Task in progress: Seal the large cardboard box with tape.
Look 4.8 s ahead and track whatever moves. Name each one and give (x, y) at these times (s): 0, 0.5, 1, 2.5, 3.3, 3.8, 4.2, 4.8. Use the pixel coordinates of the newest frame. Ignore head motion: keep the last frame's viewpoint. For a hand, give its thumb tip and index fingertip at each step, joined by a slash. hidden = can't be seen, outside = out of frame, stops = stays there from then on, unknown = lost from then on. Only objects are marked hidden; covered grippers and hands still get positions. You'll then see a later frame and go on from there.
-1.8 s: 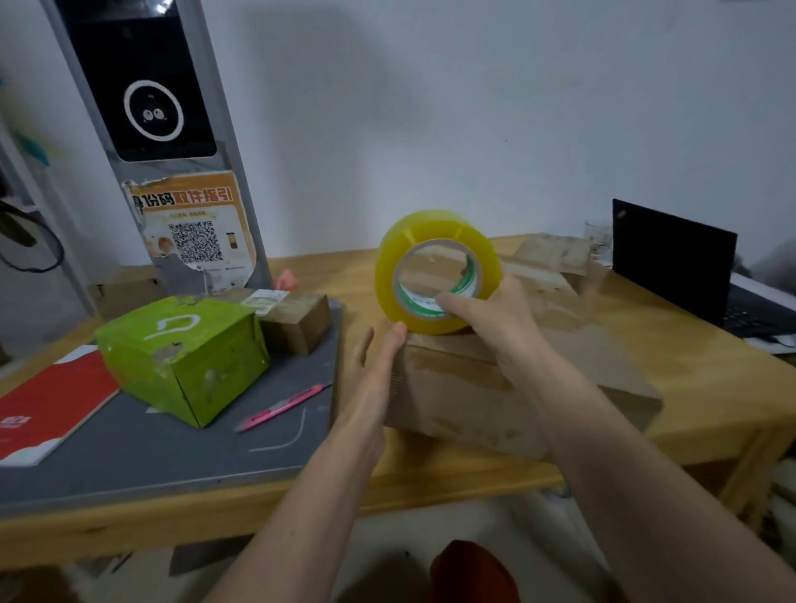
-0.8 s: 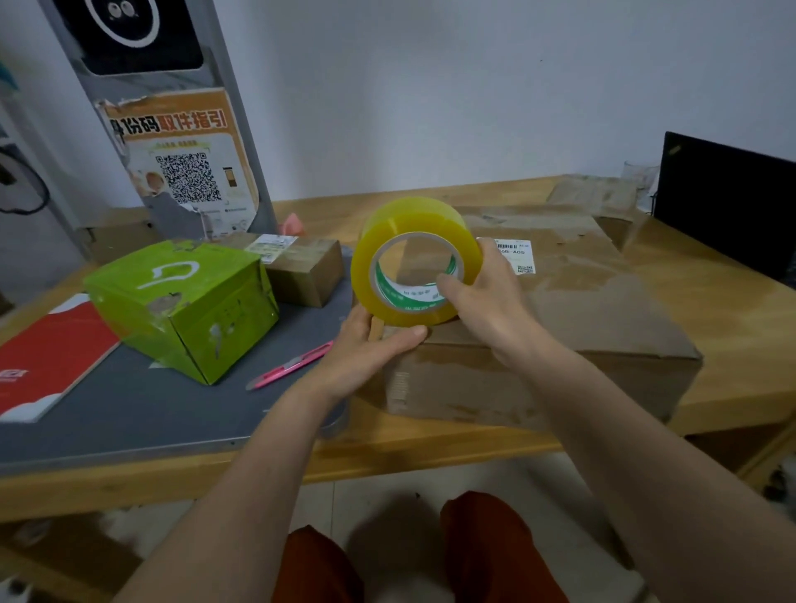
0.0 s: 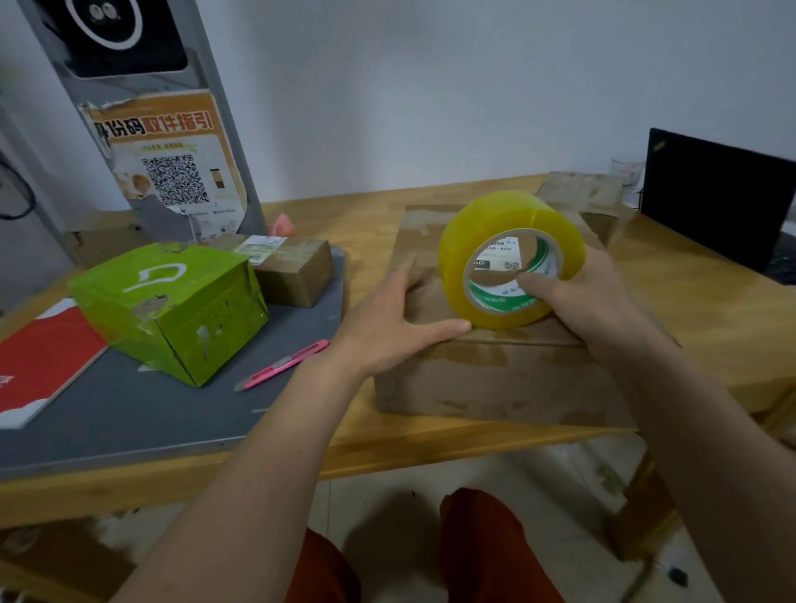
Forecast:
yellowish roll of packing tape: (510, 261) (550, 263) (600, 265) (694, 263) (595, 250) (647, 268) (635, 304) (643, 291)
large cardboard box: (516, 317) (521, 319) (531, 315) (520, 306) (453, 303) stops
left hand: (475, 332)/(417, 254) (493, 330)/(428, 257) (513, 334)/(441, 262) (639, 366)/(560, 261) (563, 346)/(513, 251) (573, 351)/(518, 252) (601, 331)/(575, 261) (418, 279)/(363, 268)
right hand: (513, 275)/(515, 245) (543, 277)/(552, 251) (614, 259)/(622, 254) (690, 274)/(687, 265) (596, 247)/(596, 253) (639, 275)/(626, 273) (610, 316)/(599, 308) (612, 312)/(582, 307)

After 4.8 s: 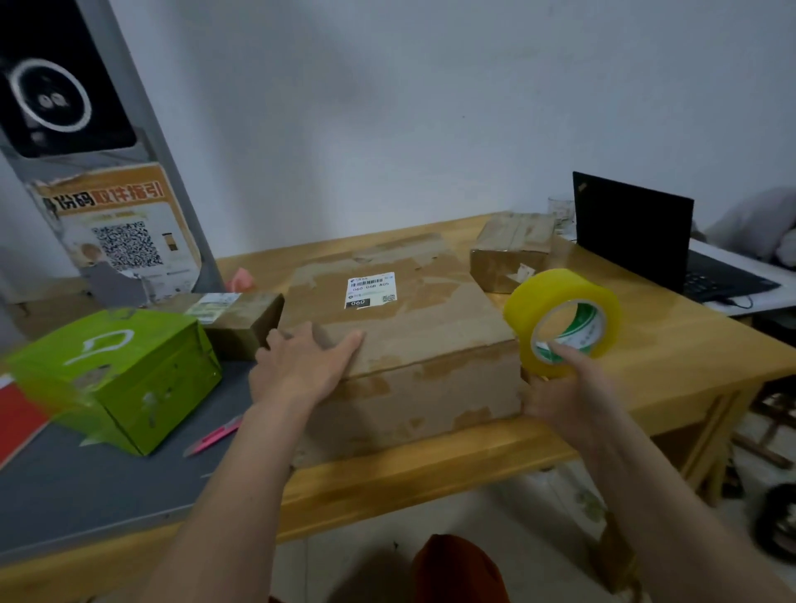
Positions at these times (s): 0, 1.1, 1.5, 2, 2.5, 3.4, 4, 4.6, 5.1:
yellowish roll of packing tape: (563, 323) (348, 140) (446, 128) (464, 127) (455, 125) (415, 124) (403, 124) (522, 180) (483, 181)
large cardboard box: (398, 342) (391, 311) (389, 311) (399, 308) (402, 309) (394, 321) (392, 321) (395, 316) (388, 308)
left hand: (360, 328)/(311, 320) (381, 215)/(310, 158) (363, 227)/(304, 151) (379, 224)/(368, 204) (406, 211)/(414, 212) (396, 275)/(275, 162) (349, 164)/(362, 192) (338, 210)/(352, 211) (305, 233)/(340, 237)
right hand: (540, 344)/(517, 340) (360, 150)/(382, 156) (444, 139)/(448, 148) (478, 144)/(468, 135) (460, 159)/(456, 161) (441, 200)/(462, 186) (414, 163)/(419, 171) (506, 219)/(496, 195) (455, 224)/(421, 236)

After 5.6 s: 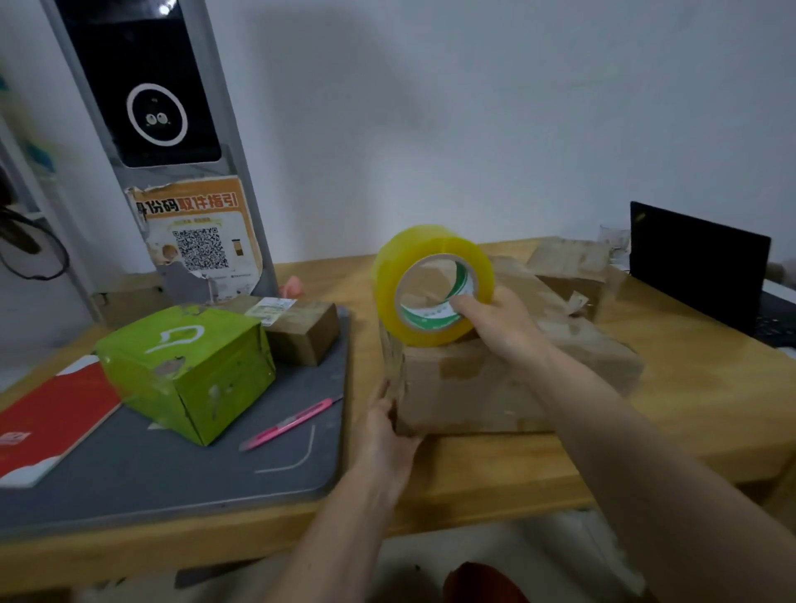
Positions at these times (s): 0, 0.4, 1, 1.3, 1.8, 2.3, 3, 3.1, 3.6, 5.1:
yellowish roll of packing tape: (434, 286) (414, 323) (463, 314) (458, 316) (465, 314) (464, 315) (464, 316) (464, 315) (466, 314) (486, 306)
large cardboard box: (507, 348) (500, 361) stops
pink utility knife: (289, 424) (289, 424) (289, 424) (274, 427) (333, 395) (334, 385) (361, 366) (359, 365) (341, 383) (285, 434)
left hand: (395, 395)/(398, 374) (427, 379)/(395, 337) (333, 407)/(310, 379) (289, 412)/(287, 411) (353, 381)/(347, 382) (348, 382)/(355, 398) (371, 362)/(371, 375) (370, 359)/(365, 376) (355, 382)/(358, 401) (455, 372)/(402, 303)
right hand: (454, 296)/(449, 310) (433, 327)/(425, 319) (462, 319)/(497, 293) (480, 312)/(528, 276) (462, 315)/(480, 298) (469, 323)/(469, 299) (468, 319)/(466, 298) (469, 320)/(467, 298) (470, 321)/(469, 298) (486, 299)/(490, 289)

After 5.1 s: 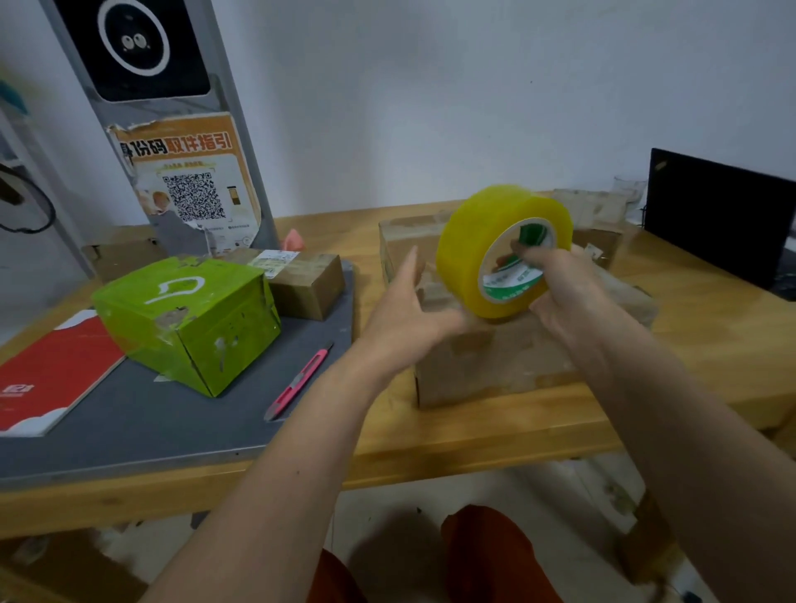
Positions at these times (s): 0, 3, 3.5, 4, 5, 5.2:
yellowish roll of packing tape: (505, 252) hidden hidden (364, 318) (302, 169) (323, 153)
large cardboard box: (512, 313) (436, 254) (449, 244) (462, 235) (450, 271) (467, 247)
right hand: (506, 246)/(509, 235) (499, 155)/(490, 129) unknown

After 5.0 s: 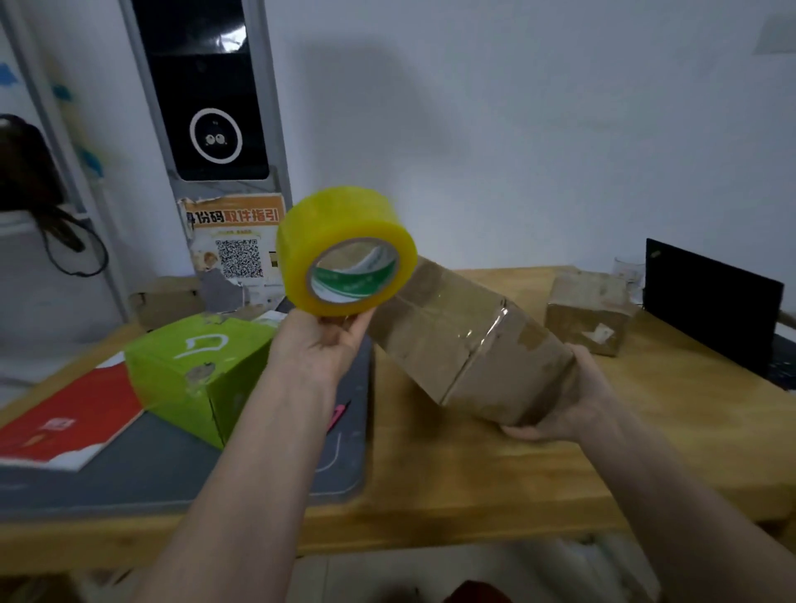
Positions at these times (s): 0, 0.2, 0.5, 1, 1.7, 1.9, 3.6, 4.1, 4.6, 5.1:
yellowish roll of packing tape: (347, 254) (365, 243) (394, 201) (437, 227) (365, 275) (334, 274) (332, 301) (367, 309) (376, 312) (374, 318)
large cardboard box: (463, 342) (479, 324) (469, 325) (512, 324) (498, 322) (495, 318) (497, 379) (491, 380) (497, 375) (494, 373)
left hand: (333, 281)/(342, 266) (347, 272)/(358, 260) (364, 239)/(377, 224) (413, 253)/(423, 246) (342, 298)/(354, 291) (321, 296)/(334, 288) (320, 328)/(333, 316) (359, 332)/(375, 327) (369, 334)/(384, 328) (363, 334)/(378, 330)
right hand: (543, 348)/(515, 363) (544, 354)/(504, 367) (535, 374)/(489, 411) (483, 300)/(561, 213) (536, 312)/(623, 266) (550, 311)/(617, 275) (466, 489)/(476, 406) (510, 364)/(527, 353) (532, 348)/(551, 349) (484, 343)/(451, 348)

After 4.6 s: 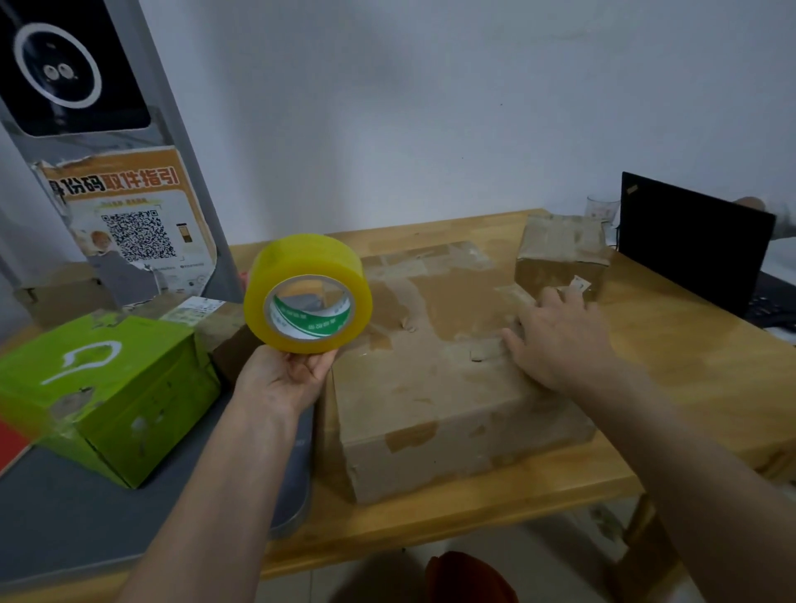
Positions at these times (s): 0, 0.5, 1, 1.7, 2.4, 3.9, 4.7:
yellowish roll of packing tape: (307, 296) (306, 303) (312, 289) (439, 226) (471, 275) (457, 279) (530, 268)
left hand: (302, 323)/(319, 315) (294, 324)/(312, 318) (297, 320)/(315, 307) (296, 239)/(295, 245) (375, 309)/(374, 329) (462, 359)/(400, 313) (498, 362)/(426, 311)
right hand: (500, 322)/(522, 320) (444, 319)/(406, 328) (395, 324)/(406, 269) (456, 208)/(475, 181) (489, 254)/(489, 217) (483, 261)/(472, 218) (536, 256)/(542, 256)

